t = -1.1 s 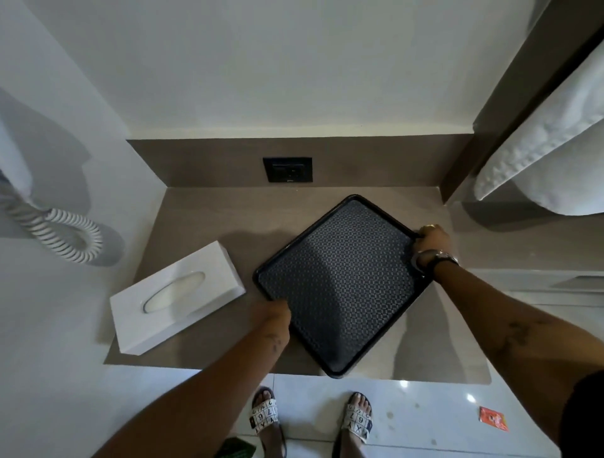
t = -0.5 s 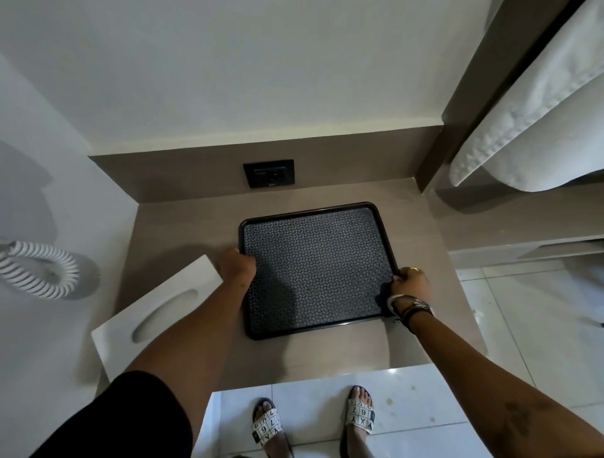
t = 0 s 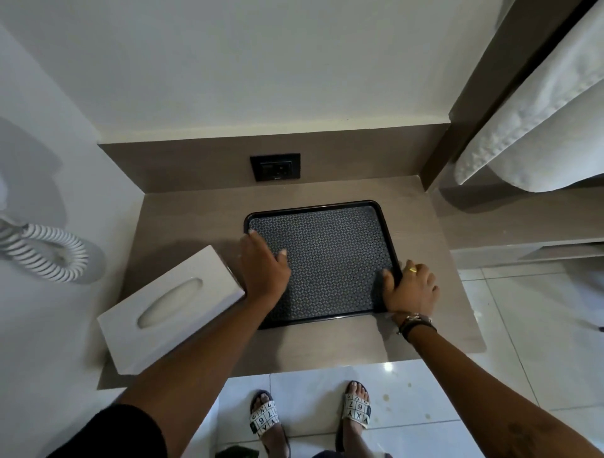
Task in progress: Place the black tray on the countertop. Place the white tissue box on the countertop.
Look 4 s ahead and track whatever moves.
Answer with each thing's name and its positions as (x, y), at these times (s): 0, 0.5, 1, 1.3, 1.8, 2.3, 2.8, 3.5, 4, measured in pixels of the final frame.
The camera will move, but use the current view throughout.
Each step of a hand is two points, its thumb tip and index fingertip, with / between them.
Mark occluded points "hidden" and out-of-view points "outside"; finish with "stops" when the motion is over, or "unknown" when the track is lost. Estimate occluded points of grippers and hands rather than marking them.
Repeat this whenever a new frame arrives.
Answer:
black rectangular tray: (323, 262) (324, 255) (321, 233) (319, 226) stops
white tissue box: (171, 307) (171, 307) (171, 307) (171, 307) (171, 307) (174, 305) (161, 261) (157, 238) (151, 234)
left hand: (283, 252)/(254, 237) (316, 318)/(297, 285) (316, 285)/(295, 261) (316, 277)/(293, 255) (270, 258)/(244, 225) (195, 336)/(170, 271) (191, 272)/(140, 235) (195, 231)/(145, 213) (195, 257)/(159, 223)
right hand: (388, 271)/(408, 267) (322, 318)/(340, 284) (319, 288)/(336, 258) (318, 279)/(334, 250) (281, 328)/(291, 286) (256, 345)/(265, 299) stops

